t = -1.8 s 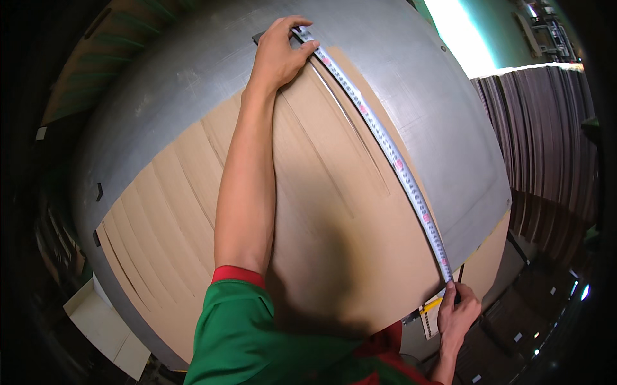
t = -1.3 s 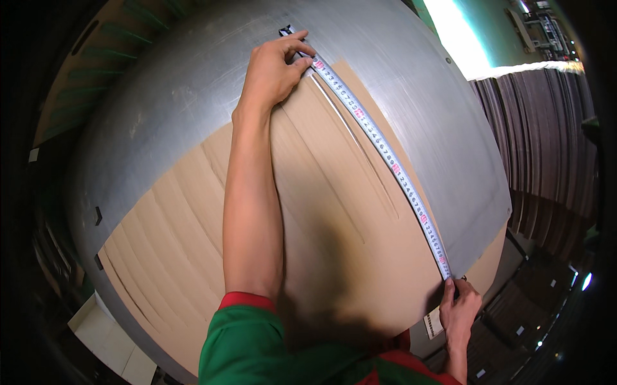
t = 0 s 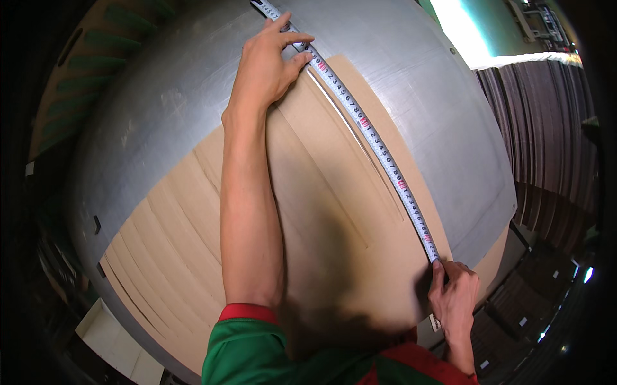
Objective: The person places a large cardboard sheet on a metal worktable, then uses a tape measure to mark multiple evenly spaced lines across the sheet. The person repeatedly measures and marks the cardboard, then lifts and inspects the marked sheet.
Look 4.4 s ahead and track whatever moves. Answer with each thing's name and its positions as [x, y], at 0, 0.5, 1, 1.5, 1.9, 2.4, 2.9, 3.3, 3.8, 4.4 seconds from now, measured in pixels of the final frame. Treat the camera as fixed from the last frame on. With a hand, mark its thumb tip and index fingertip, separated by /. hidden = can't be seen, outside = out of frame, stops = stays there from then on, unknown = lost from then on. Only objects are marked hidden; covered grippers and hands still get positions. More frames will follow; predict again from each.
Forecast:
tape measure: [366, 126] [365, 124] [361, 120] [362, 120] [363, 119] [365, 120] [374, 141] stops
left hand: [313, 57]/[309, 36] [309, 61]/[298, 39] [300, 68]/[294, 43] [303, 65]/[296, 40] [303, 63]/[297, 38] [304, 61]/[293, 34] [304, 53]/[296, 28] stops
right hand: [440, 264]/[442, 272] [441, 260]/[443, 269] [443, 256]/[445, 264] [443, 257]/[446, 264] [443, 256]/[446, 265] [443, 255]/[447, 264] [429, 265]/[435, 278] [426, 274]/[431, 282] [422, 277]/[430, 280] [421, 280]/[430, 280]

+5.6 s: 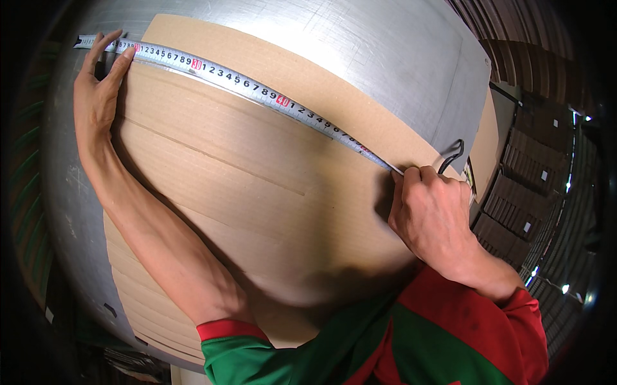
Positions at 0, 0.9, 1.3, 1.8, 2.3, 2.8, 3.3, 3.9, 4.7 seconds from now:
tape measure: [235, 78] [233, 76] [290, 6] hidden [162, 290] [236, 301] [223, 307] [216, 298] [214, 303]
large slotted brown cardboard sheet: [245, 228] [245, 228] [245, 228] [249, 253] [281, 229] [285, 220] stops
right hand: [405, 198]/[415, 194] [402, 178]/[416, 191] [403, 150]/[414, 161] [411, 198]/[405, 194] [340, 283]/[350, 267] [364, 289]/[369, 278] [373, 294]/[379, 287] [376, 301]/[379, 295] [362, 313]/[364, 308]

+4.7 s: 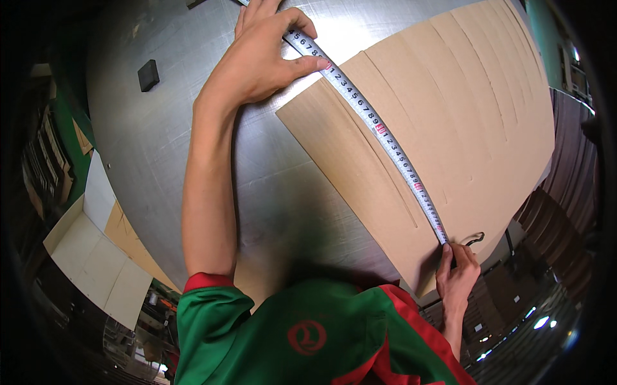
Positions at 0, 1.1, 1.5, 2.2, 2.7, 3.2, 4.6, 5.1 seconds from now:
tape measure: [371, 116] [369, 119] [365, 116] [374, 159] [373, 164] [372, 161] [350, 117] [362, 148]
left hand: [314, 67]/[297, 39] [315, 74]/[298, 47] [313, 74]/[297, 46] [280, 53]/[275, 32] [278, 52]/[272, 30] [281, 52]/[276, 31] [303, 69]/[293, 41] [281, 49]/[277, 29]
right hand: [449, 248]/[449, 246] [450, 249]/[450, 247] [449, 250]/[449, 248] [427, 258]/[430, 265] [421, 260]/[423, 270] [422, 260]/[424, 268] [430, 255]/[431, 259] [419, 256]/[421, 261]

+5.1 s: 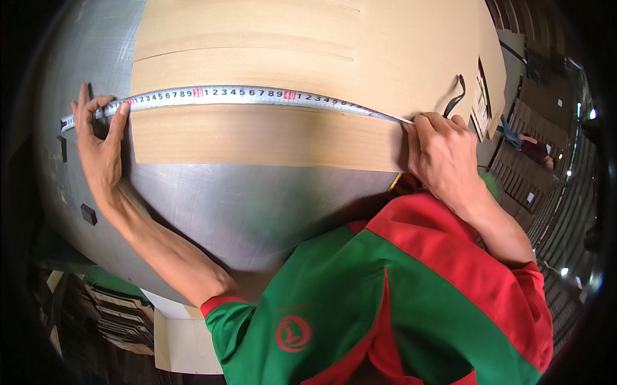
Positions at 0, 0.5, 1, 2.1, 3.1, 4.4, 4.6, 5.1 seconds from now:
tape measure: [233, 94] [237, 96] [236, 96] [373, 104] [366, 104] stops
left hand: [126, 103]/[111, 97] [125, 104]/[110, 99] [125, 105]/[110, 99] [307, 102]/[294, 91] [315, 106]/[297, 93] [308, 104]/[296, 92] stops
right hand: [416, 130]/[423, 133] [412, 130]/[419, 133] [410, 130]/[417, 132] [480, 140]/[482, 139] [478, 139]/[480, 137] stops

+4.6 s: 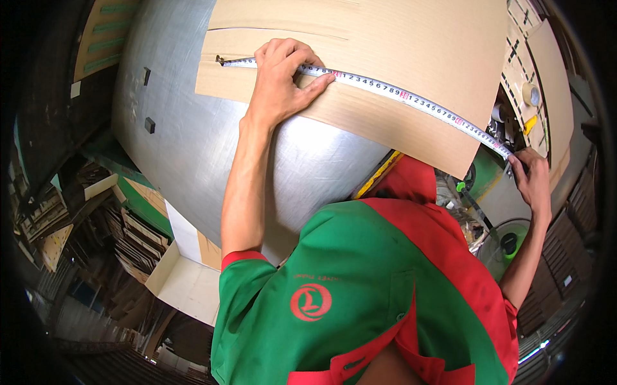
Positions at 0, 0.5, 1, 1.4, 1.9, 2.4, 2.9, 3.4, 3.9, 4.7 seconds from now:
tape measure: [386, 90] [386, 89] [386, 89] [404, 98] [416, 108] [414, 108] [415, 108] [414, 108] [411, 106] outside
large slotted brown cardboard sheet: [371, 34] [371, 34] [371, 34] [371, 34] [371, 34] [371, 34] [371, 34] [371, 34] [371, 34] [373, 4]
left hand: [329, 79]/[317, 67] [329, 79]/[317, 67] [326, 77]/[316, 67] [312, 76]/[304, 65] [302, 74]/[295, 65] [302, 75]/[293, 65] [302, 74]/[294, 65] [302, 74]/[294, 65] [305, 73]/[301, 53] [399, 163]/[426, 140]
right hand: [514, 157]/[519, 160] [513, 156]/[518, 158] [512, 156]/[516, 157] [508, 160]/[512, 160] [503, 164]/[506, 166] [500, 165]/[505, 166] [500, 165]/[505, 165] [500, 165]/[505, 166] [500, 163]/[502, 164] [502, 130]/[496, 128]

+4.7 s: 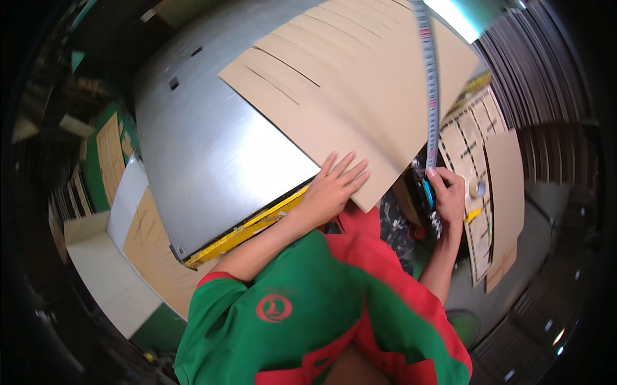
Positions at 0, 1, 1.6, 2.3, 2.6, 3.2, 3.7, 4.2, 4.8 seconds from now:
tape measure: [431, 67] [263, 91] [238, 115] [229, 116] [230, 118] [229, 120] [229, 120] [227, 119] [224, 121]
large slotted brown cardboard sheet: [362, 82] [308, 95] stops
left hand: [341, 191]/[366, 172] [208, 137]/[199, 132] [210, 131]/[206, 133] [211, 123]/[208, 123] [212, 124]/[209, 124] [213, 125]/[208, 125] [213, 126]/[207, 125] [211, 128]/[205, 124] [212, 133]/[206, 129]
right hand: [429, 169]/[426, 173] [340, 41]/[341, 40] [320, 50]/[320, 49] [300, 55]/[299, 53] [300, 54]/[300, 52] [302, 54]/[301, 52] [302, 54]/[301, 52] [303, 54]/[300, 52] [306, 60]/[296, 57]

